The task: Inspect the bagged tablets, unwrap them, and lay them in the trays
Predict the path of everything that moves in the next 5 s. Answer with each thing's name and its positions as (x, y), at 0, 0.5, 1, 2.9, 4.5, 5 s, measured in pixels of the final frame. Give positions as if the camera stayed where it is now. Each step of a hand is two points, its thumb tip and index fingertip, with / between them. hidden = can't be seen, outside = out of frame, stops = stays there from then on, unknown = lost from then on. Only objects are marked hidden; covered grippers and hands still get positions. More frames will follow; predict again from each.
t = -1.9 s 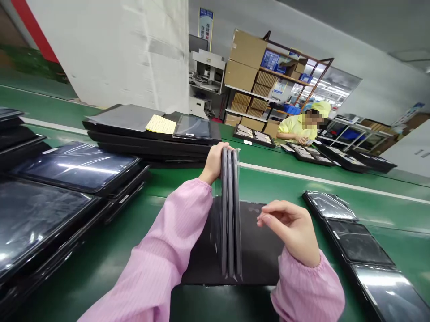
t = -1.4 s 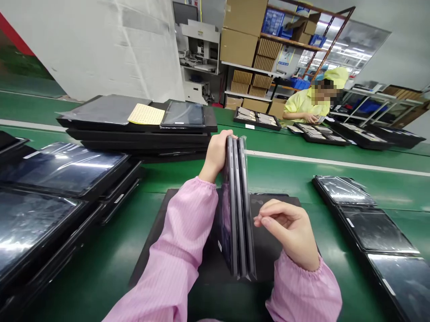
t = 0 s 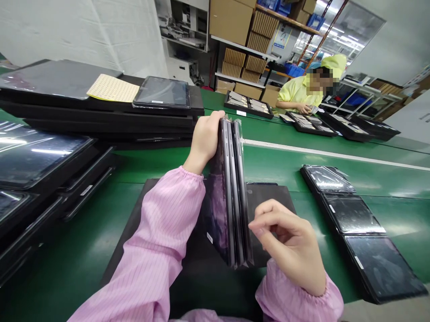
right hand: (253, 223)/(248, 234) (246, 230)/(237, 235) (239, 234)/(231, 230) (250, 222)/(244, 229) (252, 224)/(244, 231) (251, 221)/(245, 233)

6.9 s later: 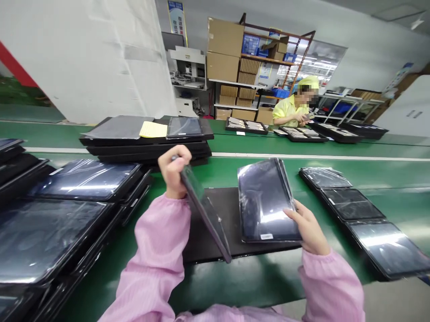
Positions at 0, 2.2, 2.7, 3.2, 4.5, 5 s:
bagged dark tablet: (204, 210) (150, 208) (145, 209) stops
bagged dark tablet: (265, 200) hidden (211, 127) (205, 128) (198, 129) (194, 128)
left hand: (186, 158)/(185, 167) (146, 164)/(149, 177) (138, 165)/(143, 179) stops

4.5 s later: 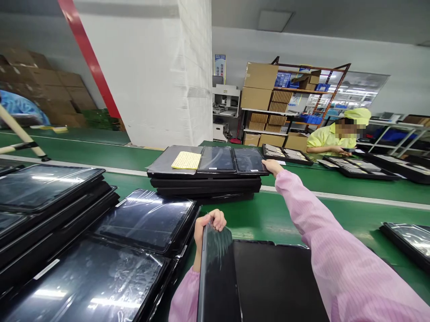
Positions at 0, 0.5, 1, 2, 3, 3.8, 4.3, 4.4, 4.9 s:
bagged dark tablet: (216, 277) (217, 280) (238, 302) outside outside outside outside outside outside
bagged dark tablet: hidden hidden (381, 310) (387, 307) outside outside outside outside outside
left hand: (209, 213)/(210, 229) (210, 214)/(209, 228) (235, 223)/(224, 236) (328, 201)/(318, 220) (390, 213)/(388, 226) outside outside outside (423, 277)/outside
right hand: (256, 158)/(258, 158) (256, 153)/(258, 152) (391, 286)/(395, 282) (401, 310)/(393, 298) (375, 276)/(358, 219) (429, 298)/(382, 220) (429, 309)/(400, 226) (426, 309)/(398, 225) outside/(389, 216)

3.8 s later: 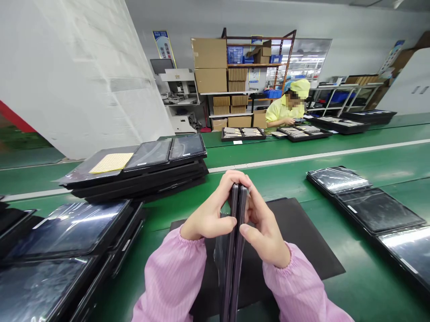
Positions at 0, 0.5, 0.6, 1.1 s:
left hand: (242, 221)/(249, 189) (242, 234)/(254, 193) (242, 233)/(254, 194) (244, 208)/(259, 189)
right hand: (237, 221)/(239, 175) (236, 228)/(243, 177) (237, 228)/(244, 176) (247, 203)/(247, 171)

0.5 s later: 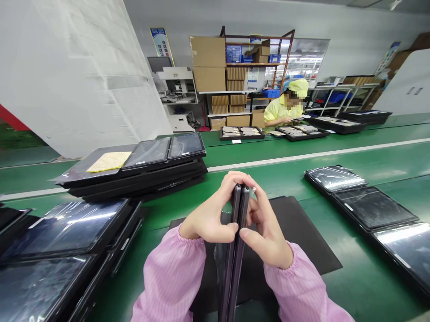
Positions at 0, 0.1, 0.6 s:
left hand: (241, 230)/(253, 191) (242, 230)/(254, 191) (244, 205)/(258, 186)
right hand: (236, 225)/(243, 174) (236, 225)/(243, 174) (246, 200)/(246, 169)

